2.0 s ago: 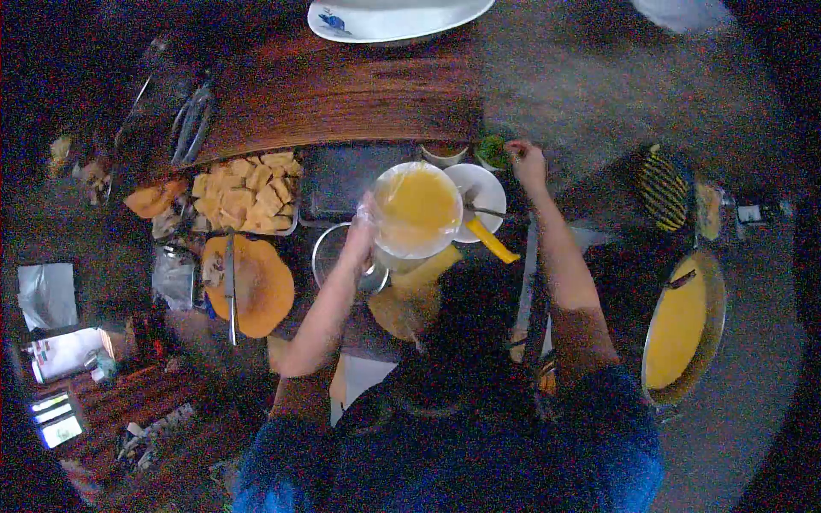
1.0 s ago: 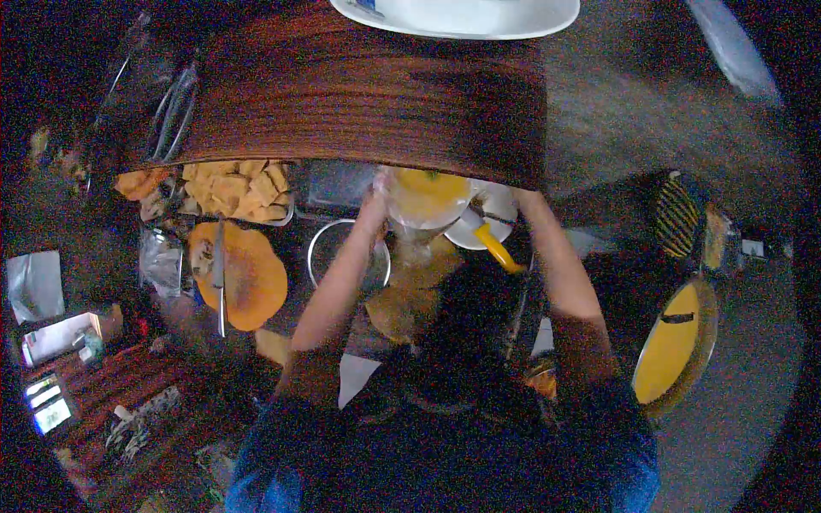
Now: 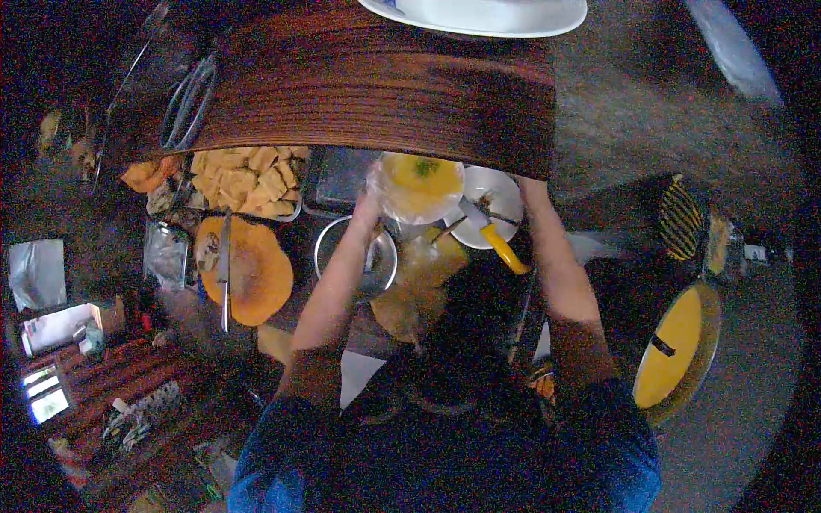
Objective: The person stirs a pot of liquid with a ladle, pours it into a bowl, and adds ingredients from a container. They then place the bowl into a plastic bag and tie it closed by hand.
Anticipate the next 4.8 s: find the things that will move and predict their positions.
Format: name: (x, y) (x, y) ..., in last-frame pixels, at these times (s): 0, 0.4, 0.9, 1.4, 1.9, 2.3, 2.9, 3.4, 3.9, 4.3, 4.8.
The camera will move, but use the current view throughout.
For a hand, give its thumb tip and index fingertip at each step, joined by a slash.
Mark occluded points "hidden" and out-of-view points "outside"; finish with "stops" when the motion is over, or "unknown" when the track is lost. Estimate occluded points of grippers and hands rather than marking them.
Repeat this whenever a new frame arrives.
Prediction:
white bowl with pink flower pattern: (421, 185) (426, 180) (457, 241) (496, 309) (486, 320) (475, 318) stops
clear plastic soup bag: (419, 185) (418, 181) (435, 268) (491, 369) (486, 375) (488, 424) (481, 434) (486, 420) (466, 419) (476, 409) (492, 395)
left hand: (374, 166)/(384, 166) (379, 158)/(389, 164) (434, 224)/(438, 218) (485, 308)/(494, 297) (472, 320)/(469, 322) (492, 397)/(480, 381) (474, 412)/(473, 396) (493, 397)/(495, 382) (477, 398)/(472, 376) (488, 383)/(489, 370) (487, 386)/(488, 379)
right hand: (519, 139)/(512, 137) (510, 161)/(510, 147) (490, 170)/(495, 154) (509, 312)/(501, 298) (496, 356)/(504, 352) (491, 370)/(500, 365) (484, 387)/(481, 366) (513, 418)/(519, 393) (472, 395)/(462, 386) (482, 382)/(478, 367) (509, 360)/(503, 357)

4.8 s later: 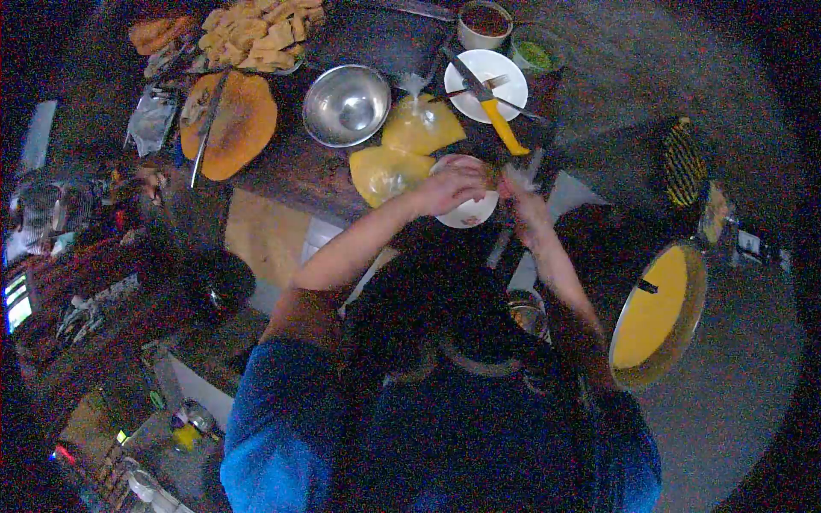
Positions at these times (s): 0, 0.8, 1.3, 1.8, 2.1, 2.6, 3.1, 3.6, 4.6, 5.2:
clear plastic soup bag: (491, 178) (470, 187) (426, 211) (312, 196) (309, 183) (345, 126) (337, 129) (343, 134) stops
clear plastic soup bag: hidden hidden hidden hidden hidden hidden hidden hidden (730, 142) (545, 239)
stainless steel bowl: (346, 106) (346, 106) (346, 106) (346, 106) (347, 73) (395, 18) (398, 26) stops
left hand: (479, 197)/(481, 194) (438, 186)/(459, 188) (368, 230)/(384, 220) (215, 215)/(233, 202) (205, 179)/(222, 162) (340, 99)/(354, 95) (416, 93)/(415, 64) unknown
right hand: (508, 178)/(499, 182) (453, 203)/(450, 211) (391, 232)/(381, 207) (332, 99)/(346, 91) (375, 80)/(379, 71) (431, 19)/(433, 22) unknown

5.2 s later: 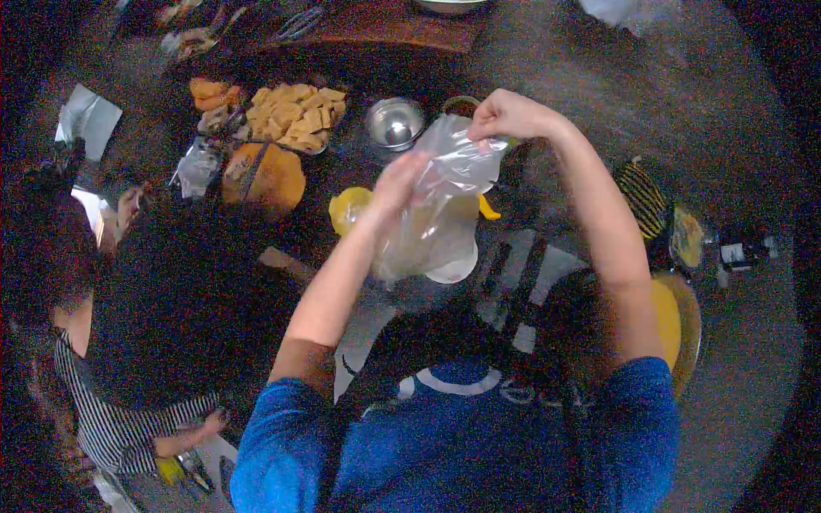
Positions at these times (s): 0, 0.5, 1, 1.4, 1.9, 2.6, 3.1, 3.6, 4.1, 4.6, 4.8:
white bowl with pink flower pattern: (448, 254) (448, 254) (448, 254) (448, 254) (448, 254) (536, 249) (514, 242) (485, 215) (491, 231) (500, 221) (487, 222)
clear plastic soup bag: (439, 195) (461, 207) (499, 217) (460, 226) (438, 188) (489, 202) (515, 236) (488, 195) (487, 216) (538, 226) (546, 238)
long-handled metal ladle: hidden hidden (624, 314) (624, 314) (624, 314) (624, 314) (624, 314) (624, 314) (624, 314) (624, 314) (648, 320)
left hand: (425, 155)/(432, 157) (478, 173)/(473, 179) (500, 218)/(495, 223) (462, 213)/(454, 210) (392, 185)/(407, 168) (490, 234)/(507, 195) (480, 268)/(483, 255) (464, 217)/(468, 210) (469, 216)/(473, 214) (525, 201)/(527, 203) (548, 214)/(545, 217)
right hand: (473, 138)/(482, 138) (465, 192)/(459, 185) (492, 232)/(484, 224) (467, 215)/(467, 208) (477, 210)/(486, 205) (541, 266)/(562, 260) (509, 258)/(522, 255) (486, 233)/(517, 225) (483, 205)/(508, 202) (650, 295)/(664, 303) (671, 312)/(670, 318)

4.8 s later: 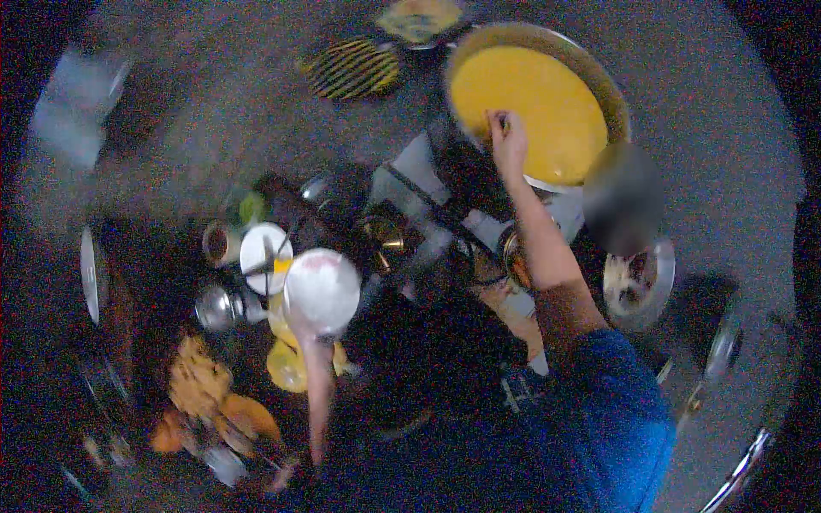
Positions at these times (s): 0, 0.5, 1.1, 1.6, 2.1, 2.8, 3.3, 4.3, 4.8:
white bowl with pink flower pattern: (322, 291) (318, 260) (360, 123) (400, 106) (459, 84) (485, 57) (438, 78) (476, 63) (444, 79)
clear plastic soup bag: (322, 294) (326, 254) (358, 127) (396, 110) (453, 87) (480, 61) (433, 82) (471, 66) (440, 81)
long-handled metal ladle: (502, 123) (516, 60) (629, 99) (606, 110) (663, 108) (693, 84) (623, 96) (689, 94) (629, 105)
left hand: (291, 294)/(301, 283) (347, 182)/(350, 186) (348, 102)/(355, 104) (383, 87)/(390, 89) (461, 47)/(459, 53) (479, 29)/(478, 36) (419, 49)/(424, 56) (463, 36)/(465, 42) (424, 51)/(428, 56)
right hand: (488, 118)/(498, 118) (550, 20)/(546, 29) (748, 169)/(732, 154) (726, 118)/(711, 133) unknown

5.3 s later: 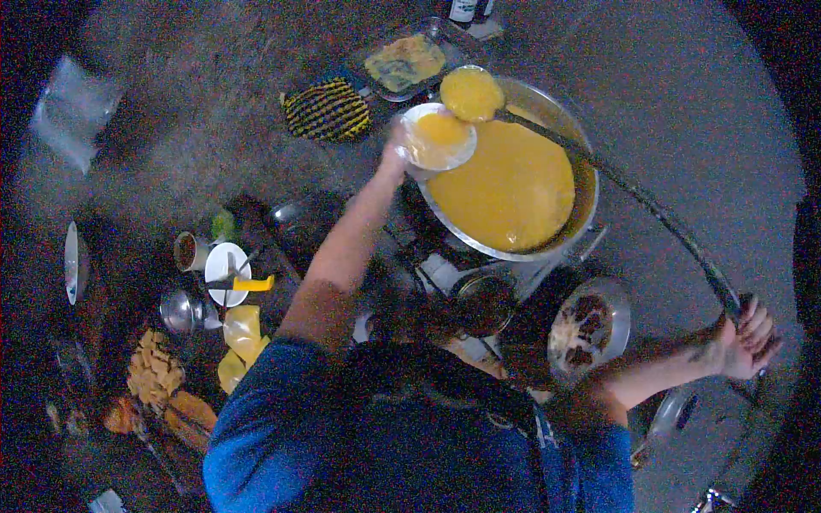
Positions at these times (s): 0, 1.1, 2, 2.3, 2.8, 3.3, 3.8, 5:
white bowl with pink flower pattern: (436, 137) (304, 321) (304, 332) stops
clear plastic soup bag: (434, 139) (306, 320) (309, 330) stops
long-handled metal ladle: (626, 183) (331, 274) hidden hidden hidden hidden hidden hidden
small metal spoon: hidden hidden hidden (160, 296) (176, 319) (183, 290) (190, 265) hidden
left hand: (411, 121)/(417, 123) (249, 349)/(252, 338) (232, 393)/(231, 388) (211, 393)/(210, 389) (214, 379)/(212, 374) (227, 376)/(228, 373) (234, 375)/(233, 371) (241, 379)/(234, 371)
right hand: (774, 346)/(756, 354) (314, 258)/(330, 250) (152, 299)/(153, 293) (159, 295)/(161, 291) (182, 315)/(184, 313) (185, 292)/(181, 287) (186, 261)/(191, 257) (225, 334)/(218, 329)

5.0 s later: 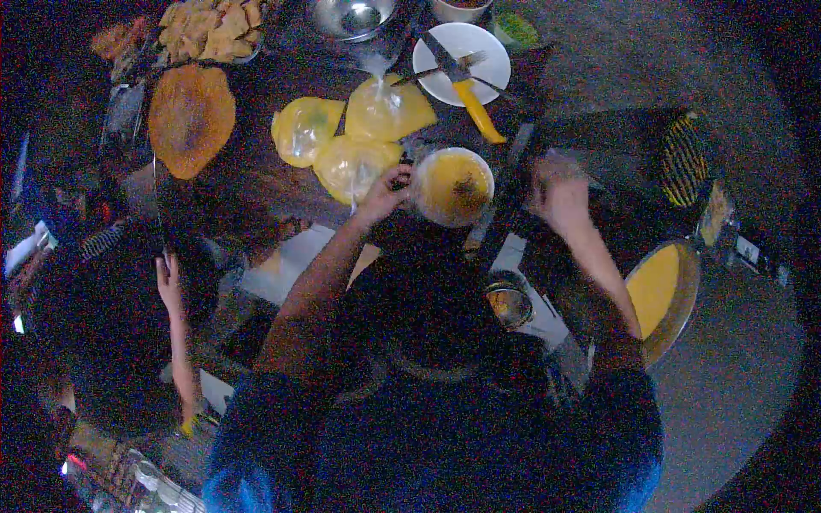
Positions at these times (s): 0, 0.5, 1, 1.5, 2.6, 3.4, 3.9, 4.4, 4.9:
clear plastic soup bag: (453, 187) (453, 187) (432, 223) (434, 198) (438, 175) (448, 195) (437, 191) (431, 190) (432, 198)
left hand: (414, 193)/(414, 171) (399, 203)/(396, 184) (373, 251)/(374, 230) (377, 234)/(374, 218) (454, 276)/(464, 246) (436, 220)/(436, 202) (427, 230)/(434, 225) (412, 229)/(412, 219) (391, 249)/(417, 237)
right hand: (539, 180)/(537, 161) (515, 47)/(529, 39) (393, 191)/(387, 197) (449, 209)/(447, 201) (450, 232)/(448, 195) (415, 219)/(409, 196) (472, 207)/(464, 208) (426, 189)/(426, 187) (440, 248)/(437, 238)

